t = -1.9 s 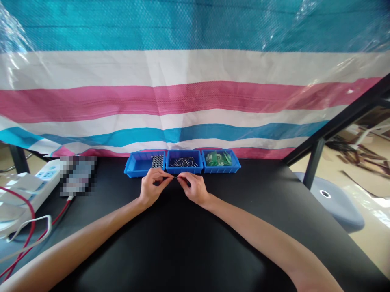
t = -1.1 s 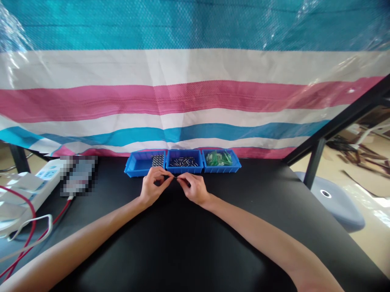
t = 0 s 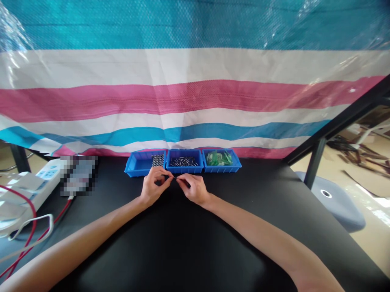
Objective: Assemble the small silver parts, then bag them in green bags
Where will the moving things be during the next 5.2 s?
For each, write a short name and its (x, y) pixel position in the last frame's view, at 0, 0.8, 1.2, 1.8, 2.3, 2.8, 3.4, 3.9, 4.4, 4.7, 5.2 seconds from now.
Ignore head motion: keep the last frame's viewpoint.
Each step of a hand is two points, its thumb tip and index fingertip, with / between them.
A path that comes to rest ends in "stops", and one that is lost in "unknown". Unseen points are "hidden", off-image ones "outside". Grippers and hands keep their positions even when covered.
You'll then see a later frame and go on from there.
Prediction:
bunch of small green bags: (218, 158) (218, 158) (218, 158) (218, 158) (218, 158) (218, 158) (218, 158) (218, 158) (218, 158) (209, 156) (208, 155)
small metal screw part: (174, 178) (174, 179) (175, 177) (177, 177) (182, 175) (188, 159) hidden hidden hidden hidden hidden
left hand: (171, 178)/(166, 173) (172, 178)/(165, 173) (172, 178)/(166, 172) (171, 180)/(168, 175) (169, 179)/(170, 178) (169, 179)/(170, 179) (172, 178)/(173, 179) (173, 178)/(174, 179) (173, 178)/(174, 179) (174, 179)/(174, 179) (170, 177)/(170, 177)
right hand: (178, 180)/(176, 182) (178, 181)/(176, 182) (179, 180)/(177, 182) (180, 178)/(179, 178) (184, 176)/(182, 177) (191, 161)/(187, 160) (181, 178)/(176, 179) (188, 167)/(183, 166) (210, 157)/(221, 156) (208, 161)/(217, 160) (215, 159)/(216, 157)

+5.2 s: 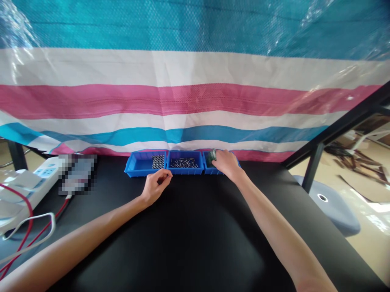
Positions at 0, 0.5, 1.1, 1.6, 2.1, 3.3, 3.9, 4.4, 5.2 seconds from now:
bunch of small green bags: (211, 157) (211, 152) (174, 187) (179, 189) (180, 191) (173, 193) (181, 199) (179, 194) (185, 200)
bunch of small green bags: hidden hidden (218, 161) (215, 160) (212, 159) (175, 185) (184, 183) stops
left hand: (170, 177)/(170, 178) (160, 171)/(159, 170) (163, 173)/(164, 171) (173, 183)/(178, 178) (174, 182)/(180, 177) (165, 179)/(170, 175) (166, 205)/(174, 185) (169, 204)/(176, 182) (150, 171)/(153, 169)
right hand: (216, 161)/(217, 159) (214, 149)/(212, 148) (180, 183)/(176, 175) (204, 161)/(204, 157) (210, 165)/(219, 161) (183, 188)/(176, 175) (189, 222)/(184, 194) (186, 207)/(185, 181) (192, 193)/(186, 182)

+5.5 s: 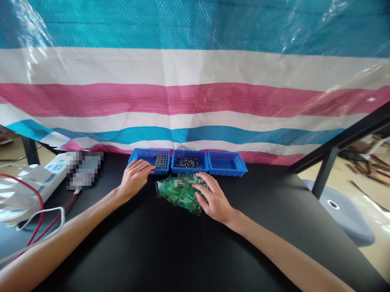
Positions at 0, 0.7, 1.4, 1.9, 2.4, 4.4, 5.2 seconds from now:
blue plastic bin: (150, 161) (179, 168) (201, 163) (192, 167) (188, 167) (150, 162) (151, 161)
bunch of small green bags: (180, 195) (180, 195) (180, 195) (180, 195) (180, 195) (180, 195) (187, 202)
batch of silver metal sleeves: (161, 161) (184, 181) (202, 174) (188, 179) hidden (185, 193) (185, 194)
left hand: (152, 169)/(156, 168) (160, 176)/(169, 180) (197, 191)/(187, 166) (197, 188)/(184, 164) (191, 188)/(188, 175) (145, 152)/(145, 150) (176, 220)/(182, 188)
right hand: (198, 193)/(191, 186) (196, 158)/(191, 160) (203, 160)/(210, 152) (192, 171)/(202, 156) (190, 179)/(197, 162) (214, 193)/(208, 187) (197, 220)/(197, 188)

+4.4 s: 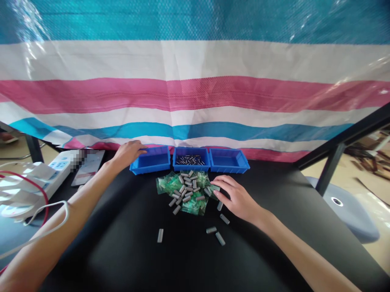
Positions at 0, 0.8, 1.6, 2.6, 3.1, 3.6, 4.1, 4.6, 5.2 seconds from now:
blue plastic bin: (191, 159) (191, 159) (191, 159) (197, 156) (210, 166) (195, 173) (212, 145) (216, 147) (213, 150)
batch of dark metal screws: (190, 160) (190, 160) (190, 160) (190, 161) (202, 167) (185, 187) (189, 175) hidden hidden
left hand: (146, 150)/(146, 148) (178, 216)/(184, 185) (169, 171)/(169, 158) (181, 177)/(179, 178) (187, 189)/(171, 161) (193, 192)/(182, 166) (195, 177)/(193, 163) (200, 174)/(196, 165) unknown
right hand: (216, 190)/(210, 184) (199, 216)/(199, 185) (207, 175)/(201, 167) (219, 156)/(224, 138) (214, 164)/(224, 150) (198, 196)/(206, 172) (220, 143)/(229, 129) (227, 142)/(236, 129) (223, 148)/(230, 132)

